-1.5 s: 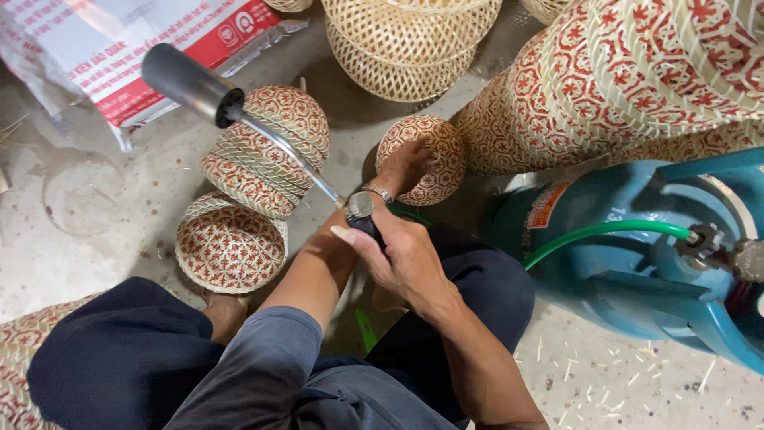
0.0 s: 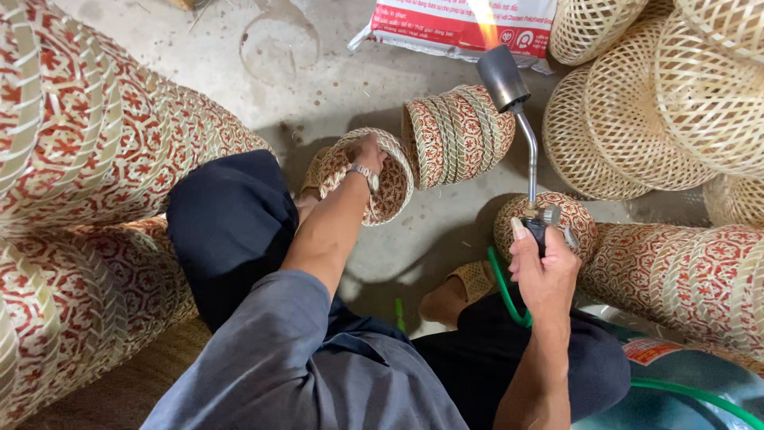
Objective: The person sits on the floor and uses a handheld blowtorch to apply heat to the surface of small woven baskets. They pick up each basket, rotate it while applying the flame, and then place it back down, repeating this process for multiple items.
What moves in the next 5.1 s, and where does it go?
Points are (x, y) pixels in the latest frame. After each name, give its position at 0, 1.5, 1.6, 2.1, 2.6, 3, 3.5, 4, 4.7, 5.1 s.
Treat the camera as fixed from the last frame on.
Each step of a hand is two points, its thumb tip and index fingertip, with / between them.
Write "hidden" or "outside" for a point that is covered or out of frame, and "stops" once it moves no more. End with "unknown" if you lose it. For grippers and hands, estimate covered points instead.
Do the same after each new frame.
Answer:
gas blowtorch with green hose: (525, 137) (434, 138) (428, 139) (423, 145) (481, 148) (470, 164) (465, 163) (467, 156) (442, 172) (444, 168)
small red-patterned woven basket: (364, 177) (327, 247) (325, 245) (322, 225) (293, 146) (280, 109) (283, 85) (293, 61) (300, 45) (300, 47)
small red-patterned woven basket: hidden (389, 216) (386, 214) (381, 209) (363, 215) stops
left hand: (384, 139)/(376, 135) (387, 191)/(390, 204) (387, 191)/(390, 203) (387, 191)/(383, 207) (320, 71)/(313, 88) (282, 15)/(275, 52) (247, 2)/(268, 26) (241, 7)/(267, 11) (244, 17)/(273, 15) (247, 14)/(281, 18)
right hand: (519, 229)/(517, 239) (398, 213)/(439, 215) (397, 213)/(439, 210) (399, 212)/(430, 219) (491, 228)/(493, 245) (503, 247)/(506, 268) (496, 251)/(497, 266) (488, 245)/(487, 258) (465, 251)/(465, 265) (459, 249)/(461, 261)

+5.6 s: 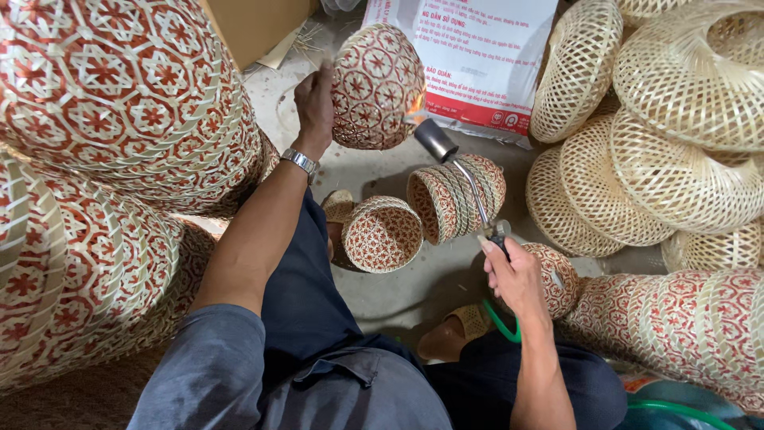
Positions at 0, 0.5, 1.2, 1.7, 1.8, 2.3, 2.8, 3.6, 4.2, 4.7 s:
gas blowtorch with green hose: (469, 183) (484, 162) (468, 157) (449, 170) (441, 182) (453, 178) (520, 185) (537, 153) (529, 113) (547, 115)
small red-patterned woven basket: (374, 87) (388, 101) (390, 121) (379, 100) (374, 99) (385, 98) (402, 118) (420, 101) (437, 112) (455, 187)
left hand: (325, 61)/(326, 92) (360, 79)/(357, 102) (374, 102)/(383, 98) (345, 86)/(354, 80) (337, 82)/(347, 74) (337, 80)/(351, 73) (361, 90)/(370, 91) (406, 169)/(405, 175) (423, 183)/(433, 179) (451, 178)/(443, 129)
right hand: (484, 242)/(482, 257) (496, 224)/(492, 230) (489, 218)/(494, 228) (473, 231)/(478, 233) (467, 234)/(475, 238) (474, 235)/(472, 245) (540, 234)/(537, 247) (544, 201)/(544, 220) (506, 176)/(511, 190) (513, 188)/(529, 191)

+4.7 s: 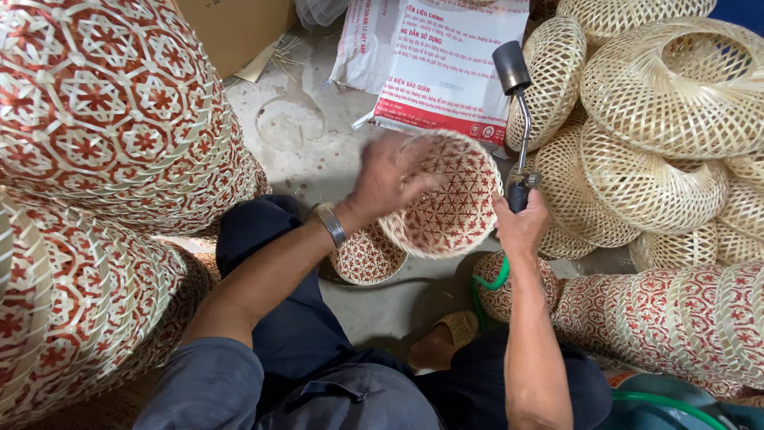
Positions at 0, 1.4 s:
gas blowtorch with green hose: (524, 125) (468, 144)
small red-patterned woven basket: (441, 193) (443, 96)
left hand: (437, 185)/(429, 138) (399, 133)/(382, 104)
right hand: (494, 193)/(509, 196) (474, 200)/(480, 199)

